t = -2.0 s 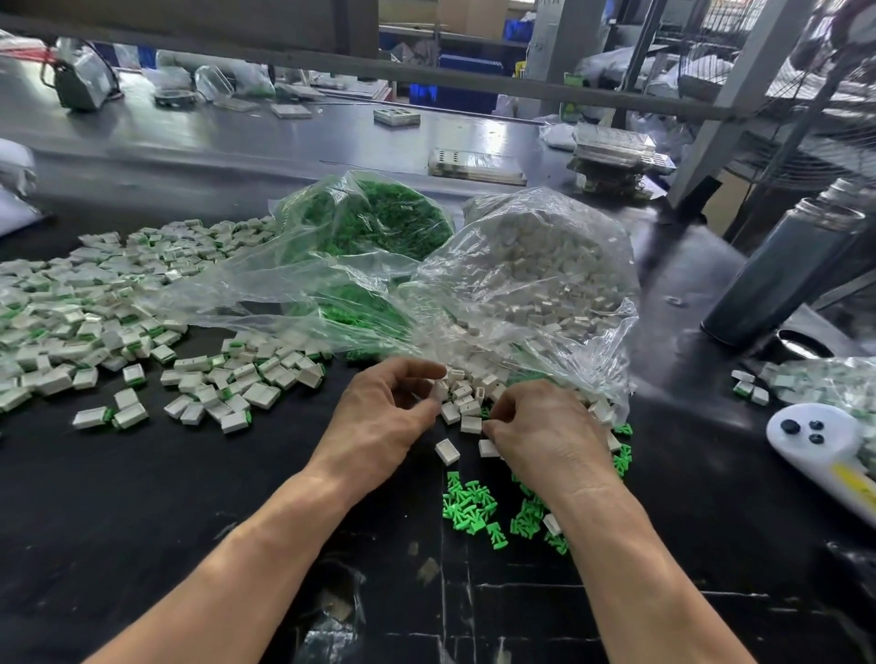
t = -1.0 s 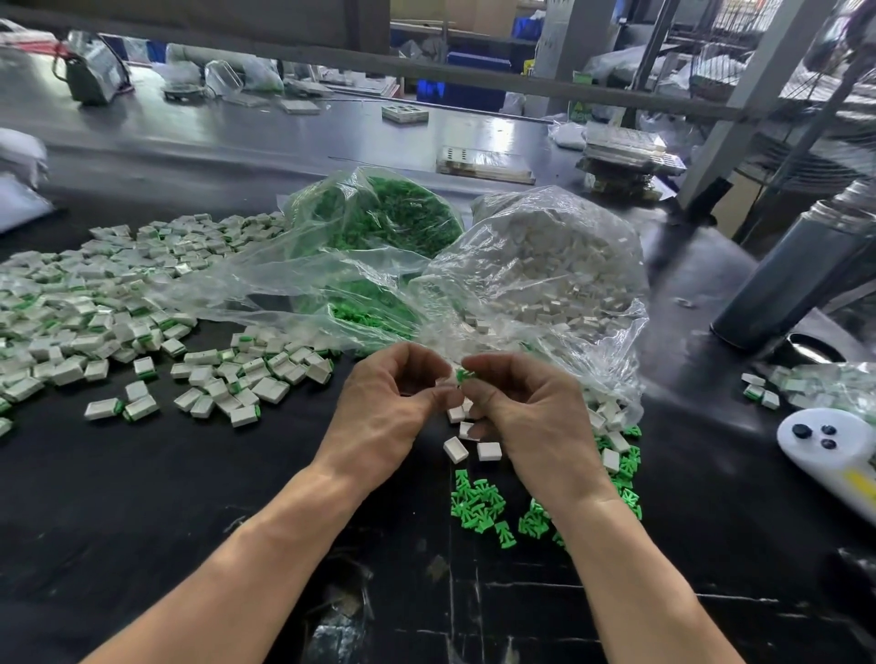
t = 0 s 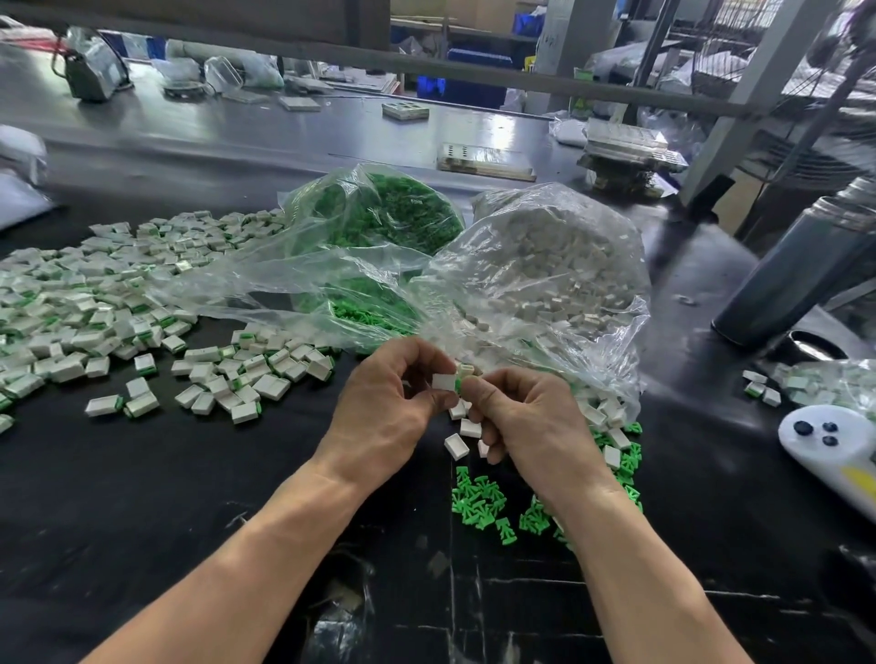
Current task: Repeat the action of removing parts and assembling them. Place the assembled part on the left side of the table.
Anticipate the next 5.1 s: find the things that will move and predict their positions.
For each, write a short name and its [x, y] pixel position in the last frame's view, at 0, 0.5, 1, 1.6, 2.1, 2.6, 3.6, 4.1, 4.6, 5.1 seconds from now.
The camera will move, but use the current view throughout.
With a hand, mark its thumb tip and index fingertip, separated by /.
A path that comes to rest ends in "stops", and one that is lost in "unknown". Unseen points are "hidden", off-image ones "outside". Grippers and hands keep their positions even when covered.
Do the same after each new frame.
white plastic block: [443, 382] [449, 383] [453, 392] [457, 392] [457, 386] [462, 373] hidden hidden hidden hidden
left hand: [455, 396]/[452, 373] [461, 393]/[460, 374] [455, 402]/[466, 381] [451, 404]/[470, 389] [459, 394]/[468, 377] [463, 377]/[464, 369] [484, 379]/[484, 380] [483, 375]/[485, 376] stops
right hand: [464, 379]/[466, 402] [466, 375]/[467, 404] [465, 391]/[466, 410] [469, 397]/[471, 417] [468, 385]/[467, 404] [485, 360]/[471, 384] [490, 352]/[435, 367] [491, 351]/[436, 349] [494, 351]/[438, 360] [491, 356]/[435, 357]

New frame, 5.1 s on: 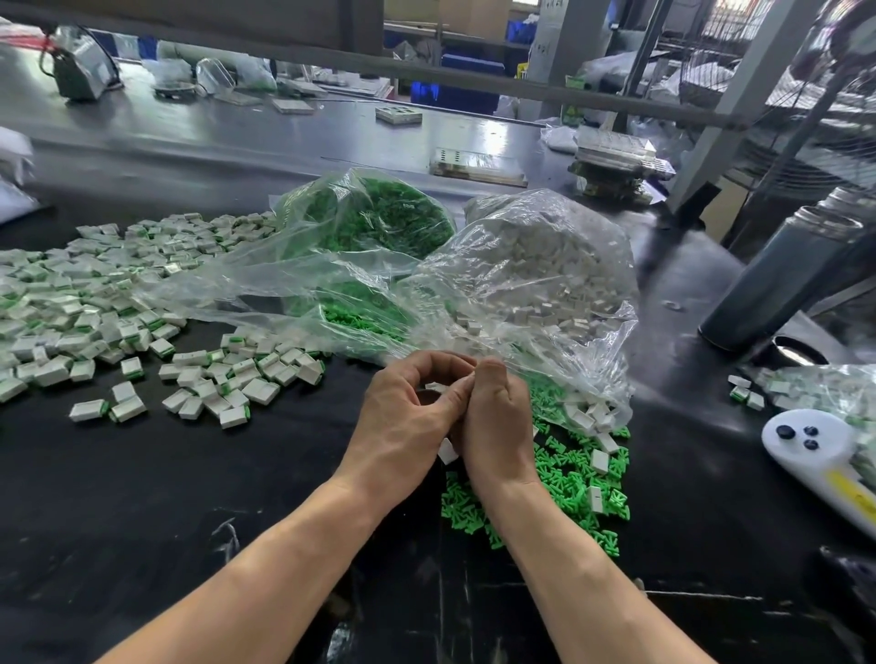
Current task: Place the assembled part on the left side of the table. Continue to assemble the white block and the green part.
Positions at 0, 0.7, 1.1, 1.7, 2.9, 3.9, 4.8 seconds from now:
white plastic block: hidden [447, 370] [452, 377] hidden [304, 386] stops
green plastic clip: hidden [454, 368] [457, 375] hidden [314, 391] stops
green plastic clip: hidden hidden hidden [481, 416] [485, 371] [452, 391] hidden
left hand: [478, 377]/[478, 378] [451, 373]/[448, 365] [450, 386]/[450, 380] [322, 367]/[336, 358] [453, 400]/[443, 397] [449, 402]/[453, 386] [447, 409]/[461, 392]
right hand: [481, 361]/[426, 362] [461, 373]/[454, 371] [457, 383]/[454, 383] [491, 401]/[485, 403] [489, 370]/[486, 370] [455, 392]/[454, 389] [455, 403]/[460, 416]

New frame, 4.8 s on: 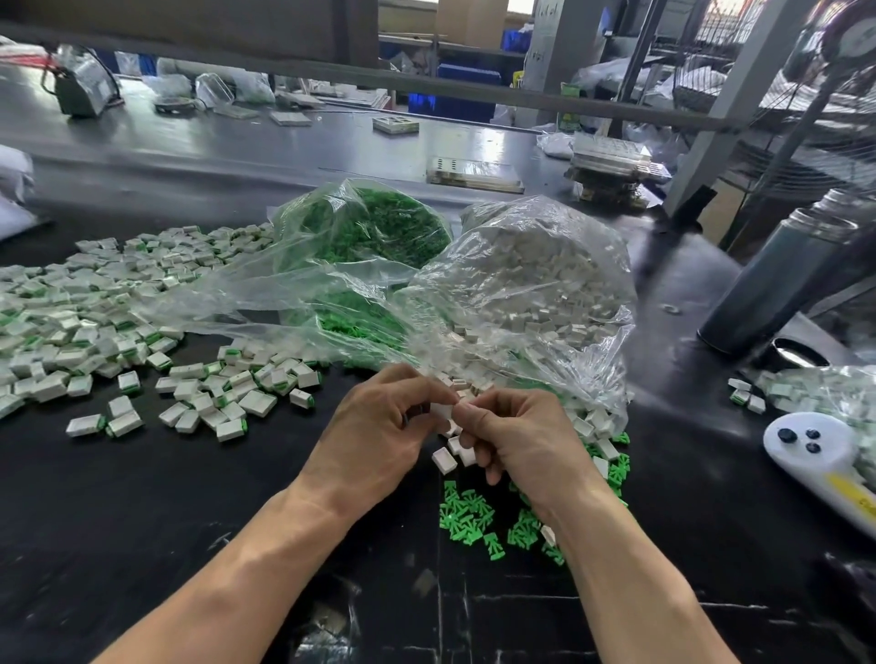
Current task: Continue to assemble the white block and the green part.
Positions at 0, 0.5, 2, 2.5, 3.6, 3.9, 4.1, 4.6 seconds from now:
white plastic block: [441, 411] [447, 407] [465, 392] [464, 393] [468, 389] hidden hidden hidden
left hand: [445, 417]/[458, 400] [441, 414]/[462, 400] [471, 396]/[473, 386] [467, 393]/[468, 390] [467, 393]/[476, 393] stops
right hand: [452, 412]/[457, 425] [454, 411]/[460, 424] [481, 346]/[425, 400] [481, 353]/[431, 390] [483, 362]/[425, 376] [487, 361]/[425, 376] [487, 363]/[425, 379] [482, 373]/[432, 387]

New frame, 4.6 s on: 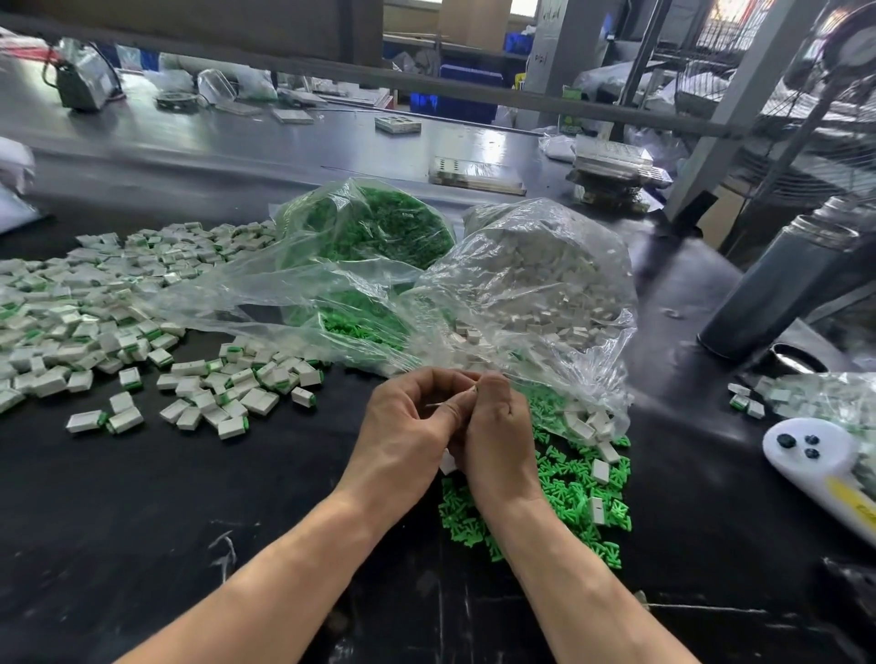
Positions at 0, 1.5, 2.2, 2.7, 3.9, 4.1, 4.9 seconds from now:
white plastic block: hidden [418, 406] [363, 395] [327, 387] stops
white plastic block: [448, 461] [448, 461] [448, 461] [447, 461] [423, 414] [422, 411] [431, 402]
green plastic clip: hidden hidden [450, 488] [450, 488] [450, 488] [454, 490] [460, 394]
left hand: [475, 392]/[480, 395] [420, 396]/[422, 398] [365, 375]/[366, 375] [450, 462]/[460, 448] [433, 413]/[430, 406] [433, 413]/[428, 405] [440, 413]/[436, 398]
right hand: [485, 374]/[435, 387] [474, 385]/[472, 400] [479, 409]/[478, 413] [470, 446]/[478, 443] [455, 477]/[452, 477] [453, 486]/[442, 478] [462, 397]/[464, 386]

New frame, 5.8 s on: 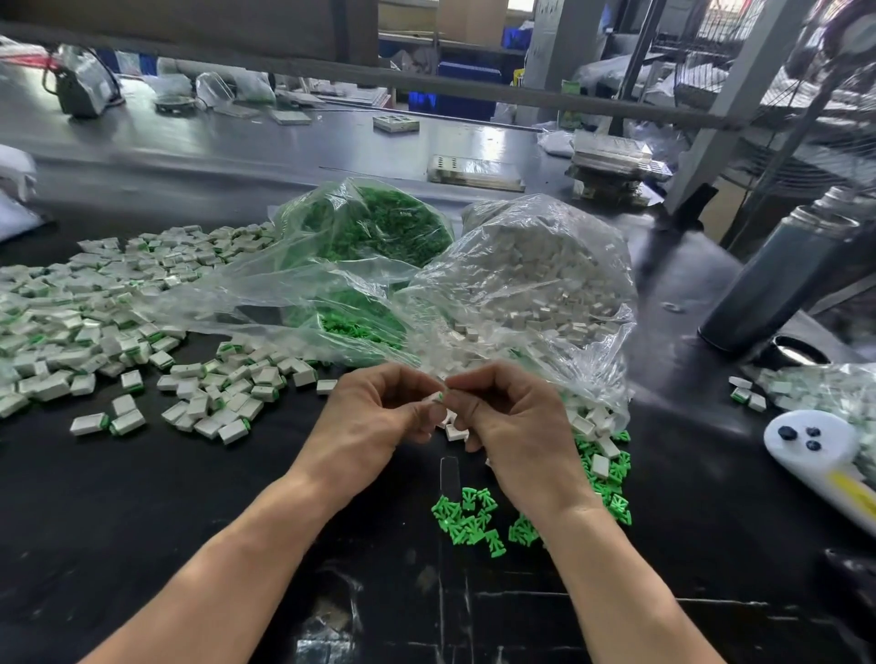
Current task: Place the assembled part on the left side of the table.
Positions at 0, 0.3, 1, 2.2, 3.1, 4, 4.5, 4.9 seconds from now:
white plastic block: [435, 398] [438, 400] [439, 399] [448, 389] [462, 393] hidden hidden hidden
green plastic clip: [443, 396] [445, 398] hidden [454, 387] [468, 393] hidden hidden hidden
left hand: [446, 407]/[442, 397] [445, 410]/[446, 401] [432, 410]/[441, 402] [449, 393]/[451, 398] [464, 392]/[461, 395] [476, 387]/[477, 385] stops
right hand: [443, 399]/[448, 393] [449, 401]/[449, 400] [448, 404]/[443, 402] [466, 361]/[425, 433] [471, 359]/[447, 419] [483, 365]/[424, 379] [489, 365]/[427, 373] [486, 369]/[434, 389]

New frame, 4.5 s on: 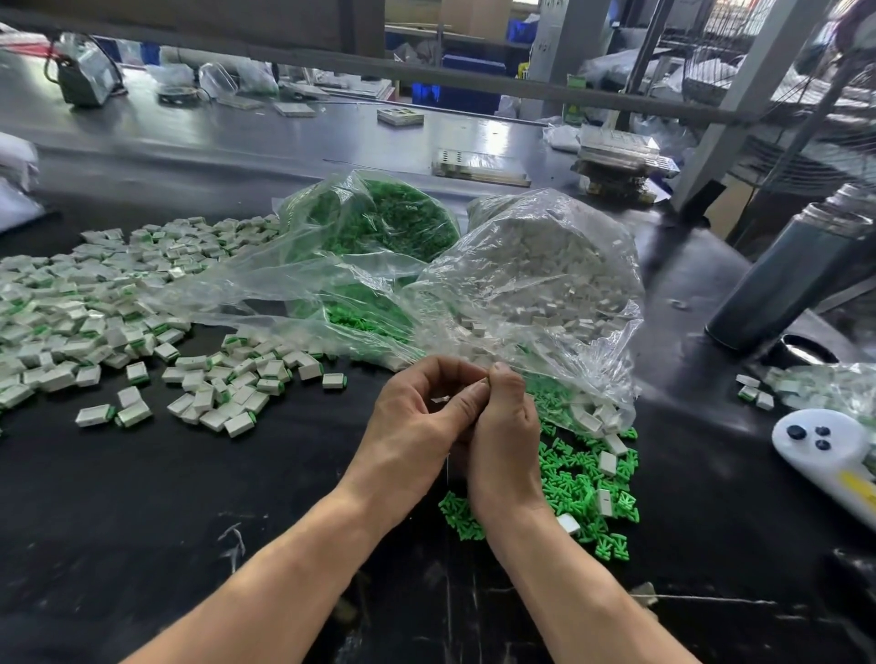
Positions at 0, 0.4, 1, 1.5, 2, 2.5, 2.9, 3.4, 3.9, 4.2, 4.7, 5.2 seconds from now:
white plastic block: hidden hidden hidden [449, 371] [388, 377] [335, 383] [297, 387] stops
green plastic clip: hidden hidden hidden [455, 368] [396, 376] [345, 382] [309, 387] stops
white plastic block: hidden hidden hidden hidden [439, 396] [439, 396] [439, 396] [435, 399] [429, 374] [431, 370] [443, 368] [446, 364]
green plastic clip: hidden hidden hidden hidden hidden hidden hidden hidden hidden hidden [484, 387] [465, 374]
left hand: [491, 384]/[491, 382] [486, 383]/[486, 381] [486, 382]/[486, 378] [453, 373]/[453, 367] [392, 384]/[393, 387] [336, 364]/[346, 357] [426, 396]/[440, 375] [440, 400]/[434, 397] [431, 375]/[432, 361] [435, 372]/[433, 359] [445, 372]/[441, 364] [439, 367]/[440, 355]
right hand: [498, 361]/[435, 368] [495, 365]/[442, 384] [491, 367]/[441, 390] [464, 361]/[458, 377] [471, 375]/[470, 394] [485, 382]/[485, 396] [498, 402]/[498, 409] [507, 434]/[519, 431] [512, 431]/[522, 430] [512, 423]/[519, 430] [486, 384]/[476, 369] [470, 371]/[471, 369]

